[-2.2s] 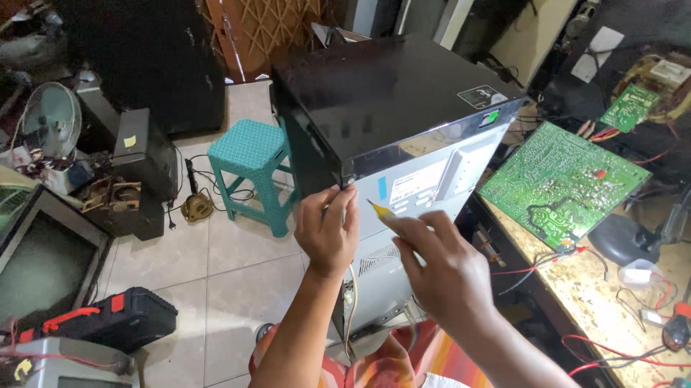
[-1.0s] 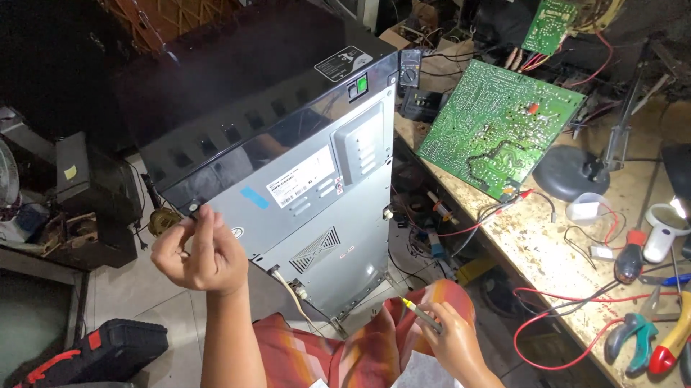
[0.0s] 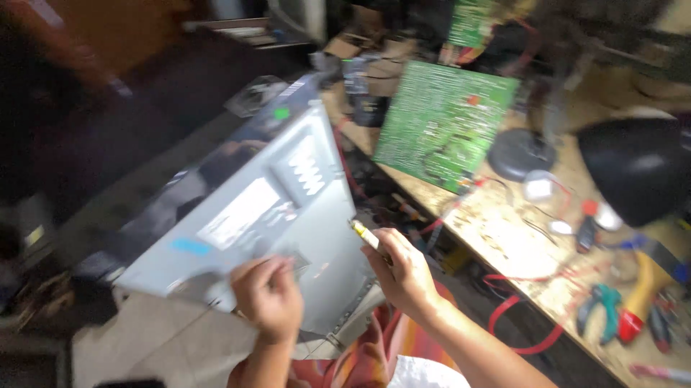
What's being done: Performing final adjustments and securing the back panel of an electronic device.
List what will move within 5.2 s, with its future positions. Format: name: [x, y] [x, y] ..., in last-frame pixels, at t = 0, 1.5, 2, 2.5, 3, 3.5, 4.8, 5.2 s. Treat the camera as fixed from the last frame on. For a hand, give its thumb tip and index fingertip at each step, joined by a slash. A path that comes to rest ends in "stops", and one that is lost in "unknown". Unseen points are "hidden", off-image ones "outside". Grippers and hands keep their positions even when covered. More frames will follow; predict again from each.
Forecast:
yellow-tipped tester screwdriver: [370, 239] [335, 144] [320, 149] [319, 142] [317, 139] [325, 146] [332, 151] [327, 144]
left hand: [286, 255]/[280, 262] [330, 130]/[329, 115] [329, 126]/[330, 116] [327, 123]/[329, 120] [321, 121]/[331, 113] [326, 119]/[337, 121] [331, 118]/[342, 111] [327, 117]/[337, 118]
right hand: [366, 249]/[368, 239] [339, 151]/[340, 137] [331, 149]/[332, 141] [343, 147]/[337, 151] [337, 138]/[342, 134] [341, 151]/[340, 124] [339, 157]/[350, 134] [352, 151]/[342, 151]

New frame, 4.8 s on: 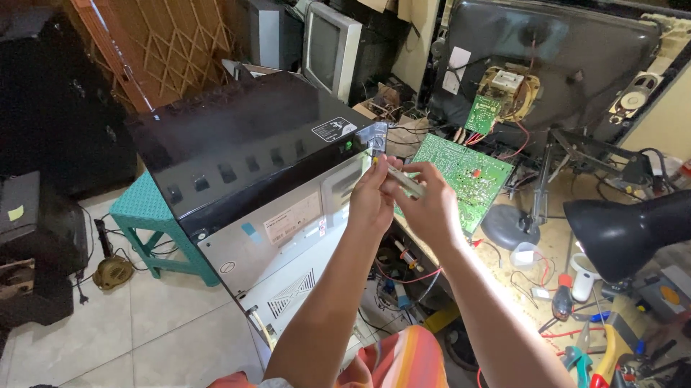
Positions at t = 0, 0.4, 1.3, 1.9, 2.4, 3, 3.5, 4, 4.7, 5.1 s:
yellow-tipped tester screwdriver: [399, 178] [392, 173] [392, 172] [391, 172] [432, 222] [527, 311] [523, 305] [529, 318] stops
left hand: [383, 159]/[389, 156] [383, 157]/[383, 161] [382, 165]/[385, 155] [373, 157]/[376, 153] [384, 161]/[375, 161] [401, 190]/[395, 187] [481, 292]/[485, 286] [437, 280]/[441, 269] [273, 278]/[212, 279] [280, 278]/[219, 275]
right hand: [391, 188]/[402, 172] [399, 186]/[392, 184] [396, 169]/[397, 179] [393, 176]/[393, 173] [424, 232]/[428, 216] [523, 314]/[530, 304] [516, 315]/[529, 302] [434, 288]/[439, 277] [326, 220]/[365, 181] [329, 218]/[377, 177]

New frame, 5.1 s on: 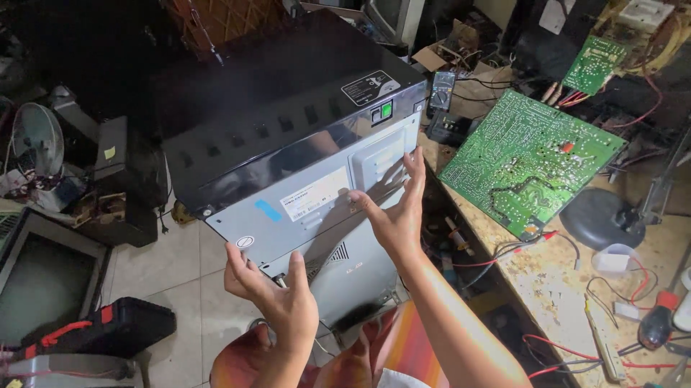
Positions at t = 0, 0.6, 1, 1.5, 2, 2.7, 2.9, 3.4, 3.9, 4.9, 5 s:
left hand: [293, 257]/[230, 246] [243, 255]/[231, 250] [244, 252]/[229, 247] [246, 254]/[230, 247] [246, 254]/[227, 246] [261, 271]/[239, 264] [274, 275]/[250, 267] [268, 266]/[251, 264] [260, 270]/[253, 268] [265, 274]/[248, 278] [289, 279]/[275, 281]
right hand: [354, 194]/[418, 149] [362, 188]/[419, 144] [370, 177]/[416, 147] [375, 175]/[421, 146] [378, 175]/[418, 147] [398, 175]/[422, 159] [412, 192]/[412, 181] [414, 186]/[411, 170] [412, 187]/[413, 178] [441, 244]/[441, 241] [473, 277]/[474, 272]

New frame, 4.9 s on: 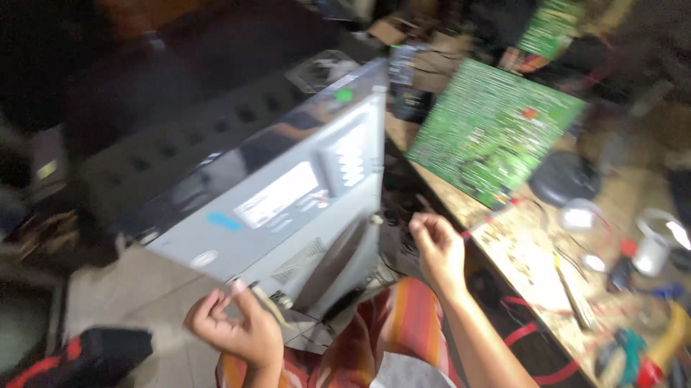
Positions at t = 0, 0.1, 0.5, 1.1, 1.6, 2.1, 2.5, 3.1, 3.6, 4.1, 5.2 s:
yellow-tipped tester screwdriver: [574, 293] [574, 293] [591, 290] [415, 197] [401, 184] [395, 182] [398, 180] [405, 194] [409, 186] [398, 184] [400, 188]
left hand: [234, 286]/[216, 294] [261, 287]/[245, 293] [442, 258]/[437, 250] [399, 178]/[397, 171] [391, 169]/[384, 159] [394, 160]/[392, 158] [386, 158]/[388, 150] [390, 167]/[393, 149] [393, 163]/[393, 165] [398, 166]/[393, 161] [380, 160]/[388, 158]
right hand: [415, 225]/[415, 221] [450, 253]/[450, 247] [590, 308]/[606, 302] [420, 208]/[421, 195] [406, 192]/[408, 184] [408, 198]/[396, 180] [407, 196]/[401, 173] [411, 182]/[398, 214] [406, 194]/[417, 167] [413, 200]/[403, 182] [399, 191]/[402, 176]

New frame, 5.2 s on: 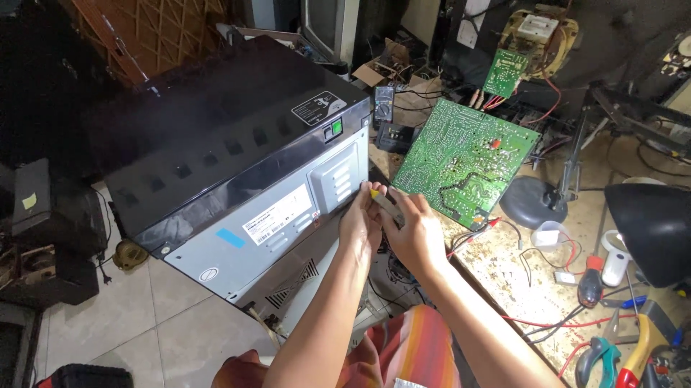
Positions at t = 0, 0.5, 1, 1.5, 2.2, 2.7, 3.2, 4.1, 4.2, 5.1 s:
yellow-tipped tester screwdriver: [387, 205] [419, 237] [470, 282] [561, 298] [553, 296] [548, 303] stops
grey metal back panel with label: [281, 219] [281, 219] [281, 219] [281, 219] [281, 219] [281, 219] [289, 217] [296, 220] [300, 224] [293, 219]
left hand: [367, 184]/[375, 183] [363, 184]/[372, 182] [365, 190]/[375, 192] [393, 211]/[396, 216] [479, 268]/[474, 261] [257, 273]/[188, 291] [250, 288]/[200, 284] [212, 296]/[207, 292] [214, 300]/[208, 295] [213, 289]/[202, 283]
right hand: [386, 210]/[388, 197] [418, 244]/[418, 227] [470, 293]/[473, 282] [562, 315]/[570, 295] [545, 301]/[562, 287] [363, 196]/[382, 158] [339, 185]/[367, 156] [340, 198]/[373, 162] [343, 198]/[375, 163] [335, 192]/[370, 161]

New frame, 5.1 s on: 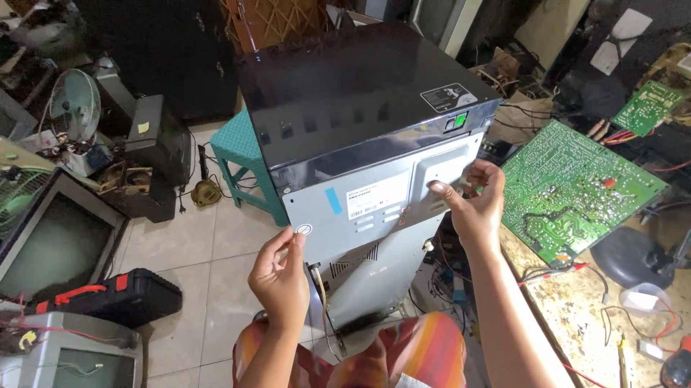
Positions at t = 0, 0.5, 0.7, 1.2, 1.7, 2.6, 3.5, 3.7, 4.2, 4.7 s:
grey metal back panel with label: [383, 198] [383, 196] [383, 191] [383, 191] [379, 191] [381, 191] [403, 191] [407, 191] [383, 190] [383, 188]
left hand: [301, 240]/[292, 231] [300, 239]/[292, 231] [302, 238]/[292, 228] [327, 233]/[292, 227] [363, 230]/[358, 210] [408, 202]/[452, 156] [431, 203]/[478, 142] [432, 203]/[487, 144] [420, 200]/[466, 143] [420, 201]/[466, 144]
right hand: [435, 183]/[475, 163] [435, 181]/[476, 158] [439, 178]/[479, 154] [440, 182]/[479, 152] [432, 178]/[482, 151] [435, 177]/[485, 143] [556, 338]/[556, 332] [582, 331]/[585, 325] [572, 311]/[573, 314] [490, 148]/[489, 144]

